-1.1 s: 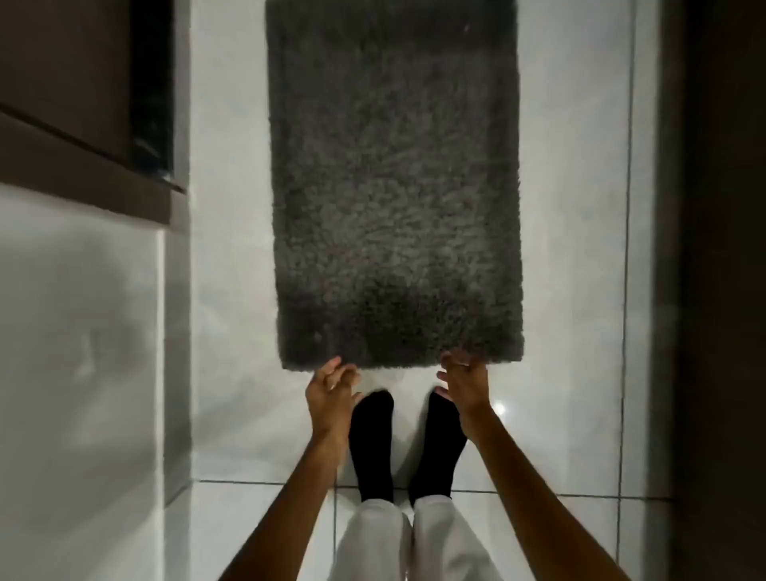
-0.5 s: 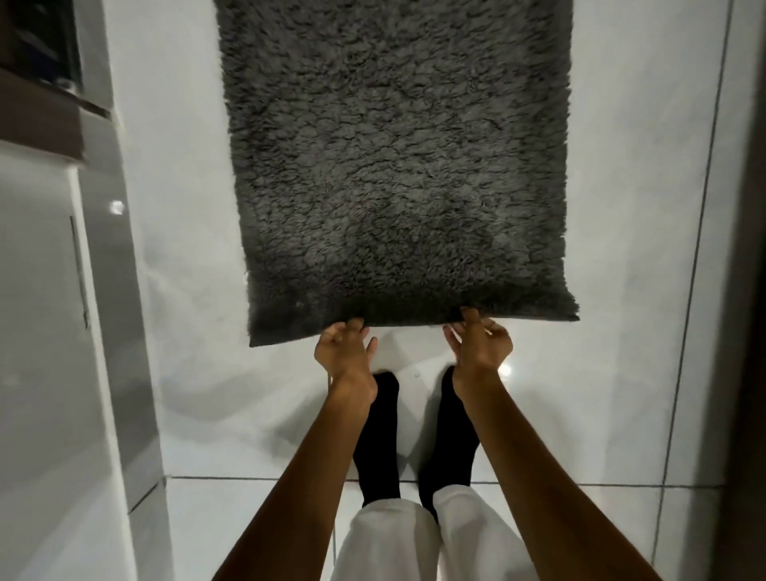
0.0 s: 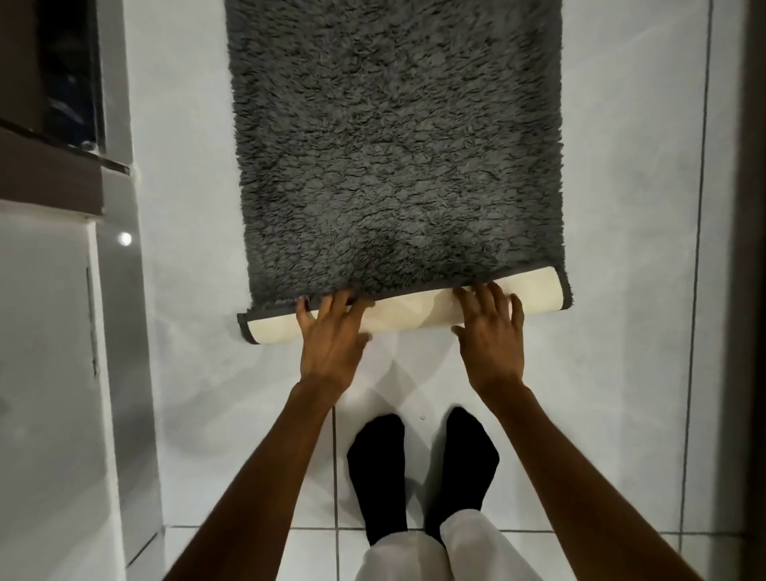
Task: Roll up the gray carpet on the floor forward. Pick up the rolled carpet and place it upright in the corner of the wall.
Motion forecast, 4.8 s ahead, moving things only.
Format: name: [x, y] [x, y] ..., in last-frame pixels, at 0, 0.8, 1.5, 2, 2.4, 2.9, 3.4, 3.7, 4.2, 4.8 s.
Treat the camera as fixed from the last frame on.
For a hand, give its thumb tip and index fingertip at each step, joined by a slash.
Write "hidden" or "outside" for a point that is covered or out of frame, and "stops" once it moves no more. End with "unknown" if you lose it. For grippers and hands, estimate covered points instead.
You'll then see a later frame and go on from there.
gray shaggy carpet with cream backing: [401, 165] [395, 132] [384, 41] outside outside outside outside outside outside outside
left hand: [365, 337]/[366, 304] [366, 314]/[357, 219] [371, 170]/[331, 119] [358, 133]/[331, 85] outside outside outside outside outside outside
right hand: [460, 330]/[463, 290] [435, 288]/[453, 252] [407, 170]/[431, 129] [385, 75]/[422, 37] [395, 47]/outside outside outside outside outside outside

